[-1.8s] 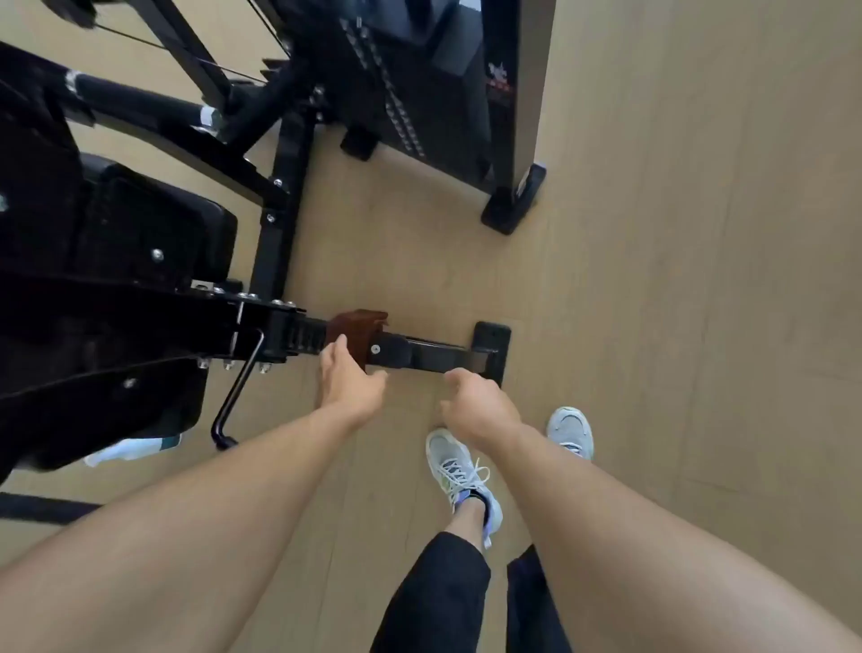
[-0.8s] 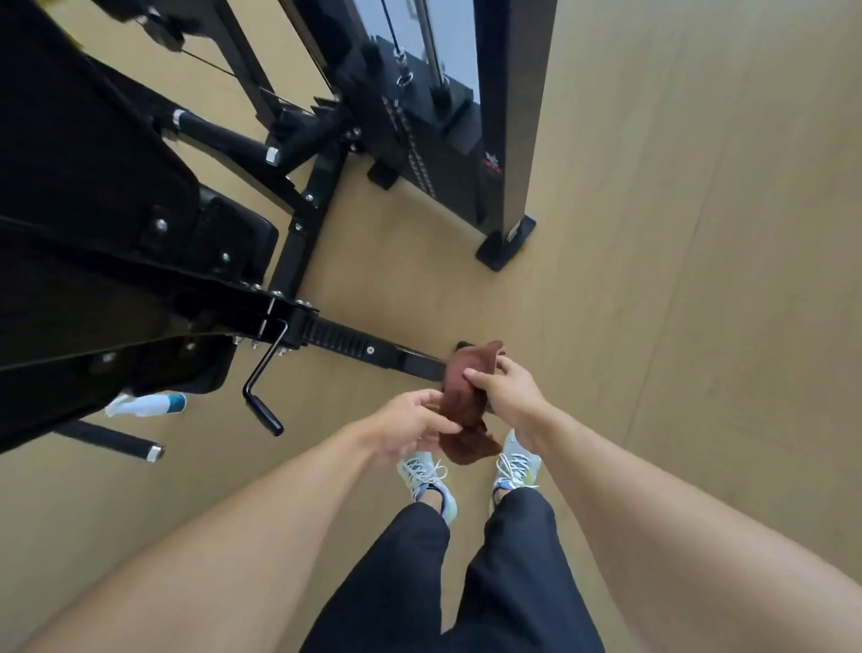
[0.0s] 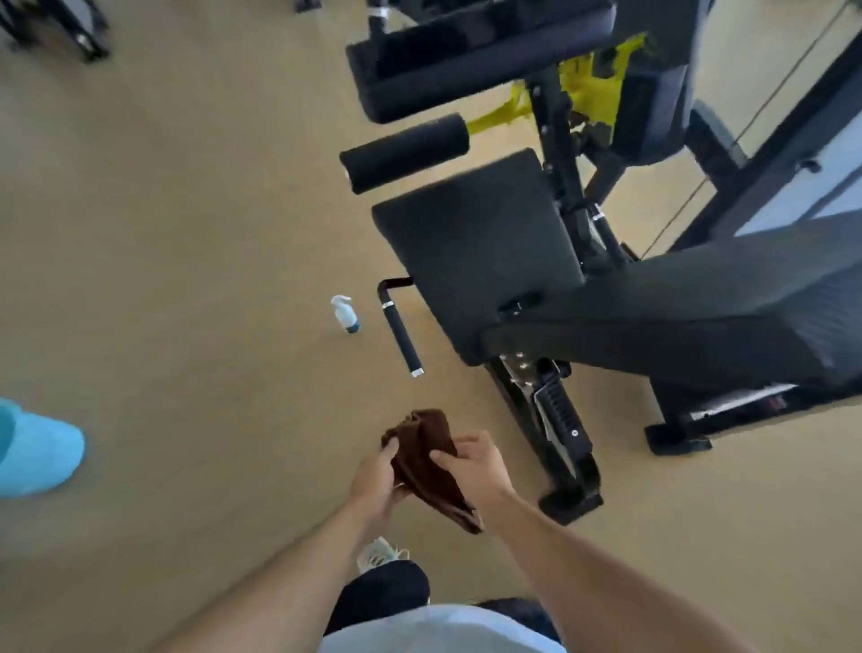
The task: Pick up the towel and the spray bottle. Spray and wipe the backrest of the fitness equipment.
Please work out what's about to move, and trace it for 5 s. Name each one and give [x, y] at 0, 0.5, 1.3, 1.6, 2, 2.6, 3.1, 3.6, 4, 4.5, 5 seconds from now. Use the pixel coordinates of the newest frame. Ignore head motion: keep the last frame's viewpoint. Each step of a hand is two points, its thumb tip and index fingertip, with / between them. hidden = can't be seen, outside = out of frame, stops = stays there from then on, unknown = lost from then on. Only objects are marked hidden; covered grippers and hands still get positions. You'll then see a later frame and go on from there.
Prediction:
brown towel: [428, 464] [240, 388] [170, 183] [200, 179] [232, 187] [310, 301] [314, 327] [291, 295] [282, 250] [337, 265] outside
white spray bottle: [345, 314] [345, 314] [345, 314] [345, 314] [345, 314] [345, 314] [341, 314] [270, 249] [253, 194] [353, 259] [451, 262]
left hand: [397, 444]/[412, 451] [219, 342]/[240, 361] [128, 135]/[136, 138] [184, 151]/[191, 149] [208, 200]/[222, 196] [293, 286]/[302, 284] [328, 304]/[339, 308] [261, 225]/[258, 233] [267, 127]/[256, 135] [378, 214]/[372, 216] [497, 220]/[497, 226]
right hand: [430, 453]/[447, 446] [259, 364]/[262, 351] [224, 226]/[227, 233] [238, 202]/[236, 210] [244, 193]/[248, 202] [313, 301]/[322, 306] [313, 334]/[321, 335] [290, 300]/[294, 304] [302, 269]/[300, 262] [377, 269]/[377, 279] outside

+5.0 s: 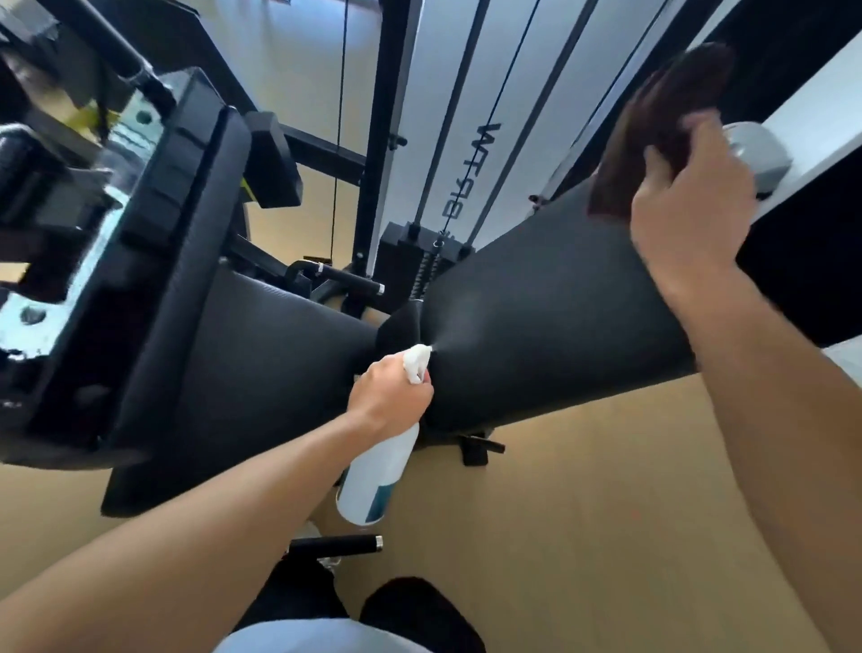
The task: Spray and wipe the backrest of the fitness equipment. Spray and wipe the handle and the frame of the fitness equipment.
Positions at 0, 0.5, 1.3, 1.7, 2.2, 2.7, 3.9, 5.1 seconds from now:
brown towel: [653, 124] [585, 215] [494, 309] [452, 393] [453, 307] [437, 308] [383, 462] [335, 427]
white spray bottle: [381, 451] [426, 430] [401, 442] [364, 448] [370, 414] [331, 440] [314, 432] [265, 499]
left hand: [415, 384]/[422, 390] [460, 357]/[460, 368] [429, 386]/[439, 376] [393, 396]/[400, 385] [387, 385]/[401, 369] [346, 397]/[357, 377] [247, 380]/[207, 364] [201, 429]/[167, 425]
right hand: [659, 148]/[676, 125] [573, 257]/[578, 216] [457, 357]/[449, 326] [427, 433]/[418, 412] [425, 344]/[425, 327] [426, 332]/[426, 325] [307, 421]/[306, 456] [305, 393]/[298, 429]

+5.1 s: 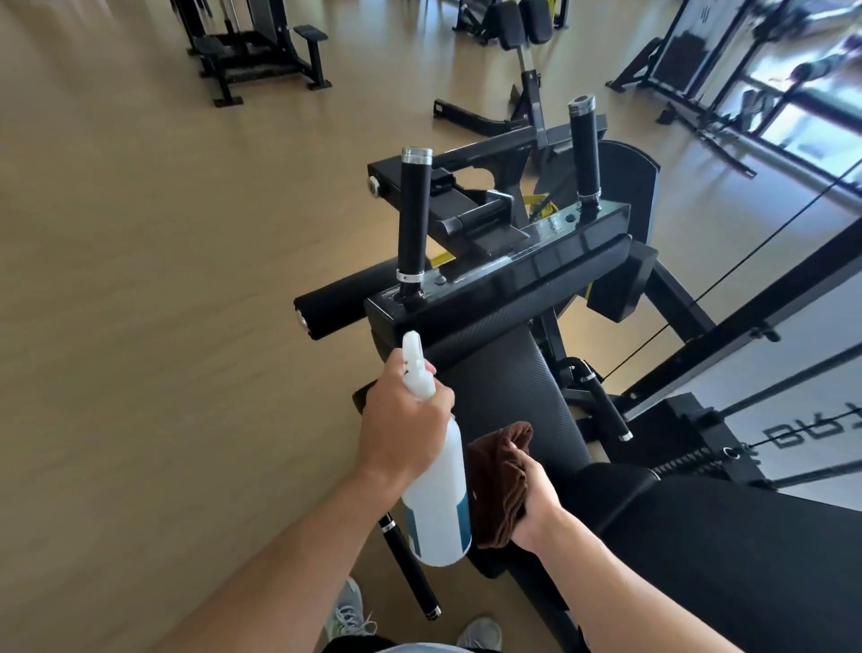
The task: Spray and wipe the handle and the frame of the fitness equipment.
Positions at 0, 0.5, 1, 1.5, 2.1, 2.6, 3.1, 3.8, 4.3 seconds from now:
brown towel: [496, 485] [538, 502] [592, 524] [602, 360] [558, 276] [589, 261] [597, 252] [531, 291] [442, 346]
white spray bottle: [432, 464] [502, 460] [575, 394] [505, 424] [458, 359] [482, 351] [484, 343] [481, 343] [350, 425]
left hand: [449, 392]/[437, 375] [521, 393]/[517, 377] [608, 334]/[600, 323] [540, 379]/[549, 317] [491, 311]/[502, 326] [509, 311]/[513, 317] [511, 301]/[527, 302] [505, 300]/[492, 307] [374, 347]/[371, 395]
right hand: [501, 441]/[473, 459] [530, 461]/[499, 473] [618, 484]/[570, 487] [634, 336]/[610, 342] [562, 270]/[595, 275] [608, 238]/[636, 256] [617, 237]/[640, 249] [552, 268]/[588, 283] [453, 329]/[504, 337]

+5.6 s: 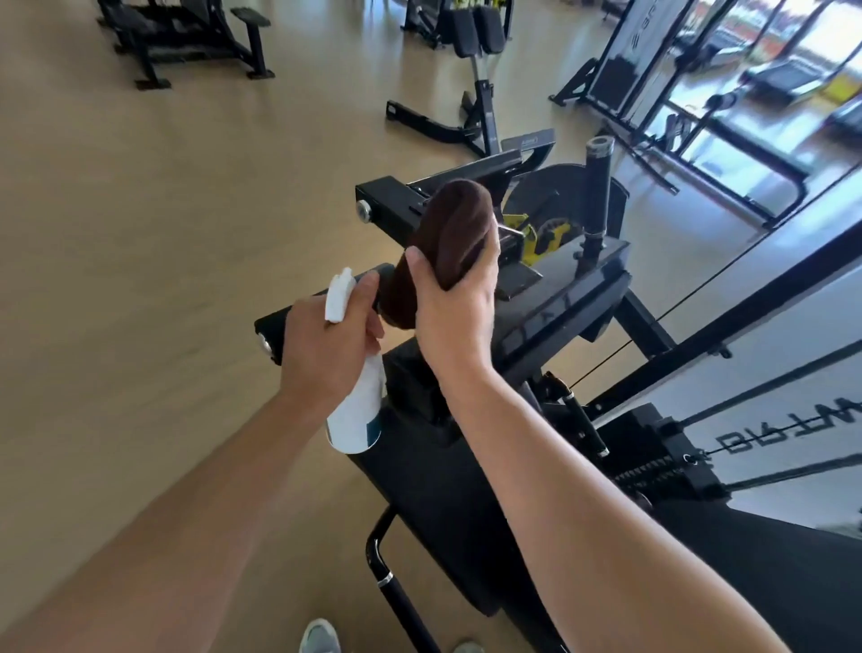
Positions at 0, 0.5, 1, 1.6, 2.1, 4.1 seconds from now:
brown towel: [439, 249] [447, 232] [443, 281] [443, 278] [447, 243] [618, 265]
white spray bottle: [354, 384] [360, 390] [368, 399] [364, 381] [350, 416] [615, 246]
left hand: [364, 273]/[376, 338] [382, 285]/[392, 345] [383, 318]/[400, 358] [378, 292]/[396, 342] [361, 327]/[377, 377] [687, 158]/[654, 206]
right hand: [411, 246]/[471, 215] [422, 205]/[444, 201] [415, 279]/[444, 251] [415, 295]/[442, 269] [421, 248]/[452, 226] [601, 267]/[628, 262]

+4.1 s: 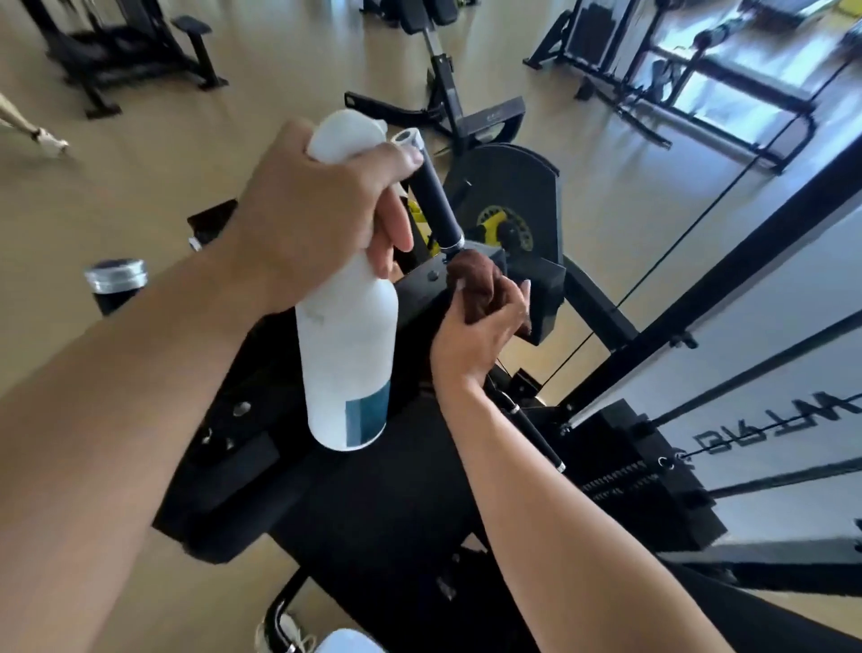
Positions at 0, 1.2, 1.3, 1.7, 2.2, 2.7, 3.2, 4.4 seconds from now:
brown towel: [480, 283] [455, 297] stops
white spray bottle: [347, 303] [285, 307] [283, 314] [286, 323] [298, 328] [291, 308] [300, 311] [326, 319]
left hand: [423, 164]/[404, 236] [417, 195]/[364, 255] [393, 233]/[348, 265] [385, 235]/[340, 261] [408, 252]/[356, 276] [398, 193]/[355, 227] [394, 204]/[364, 235] [415, 253]/[387, 270]
right hand: [457, 289]/[492, 278] [437, 292]/[483, 259] [436, 293]/[477, 261] [440, 297]/[476, 266] [441, 298]/[476, 268] [444, 301]/[476, 271] [444, 300]/[477, 271] [447, 304]/[477, 278]

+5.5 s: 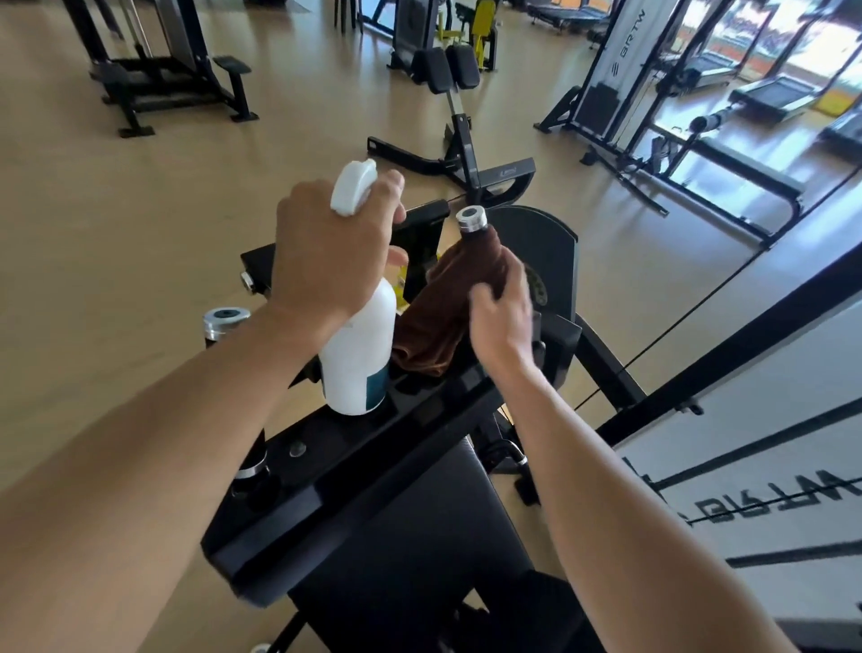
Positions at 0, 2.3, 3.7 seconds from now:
brown towel: [447, 307] [520, 301] [485, 360]
white spray bottle: [357, 316] [442, 307] [410, 348]
left hand: [389, 173]/[398, 221] [493, 272]/[498, 287] [491, 270]/[491, 281]
right hand: [470, 290]/[491, 252] [511, 327]/[502, 301] [479, 366]/[499, 312]

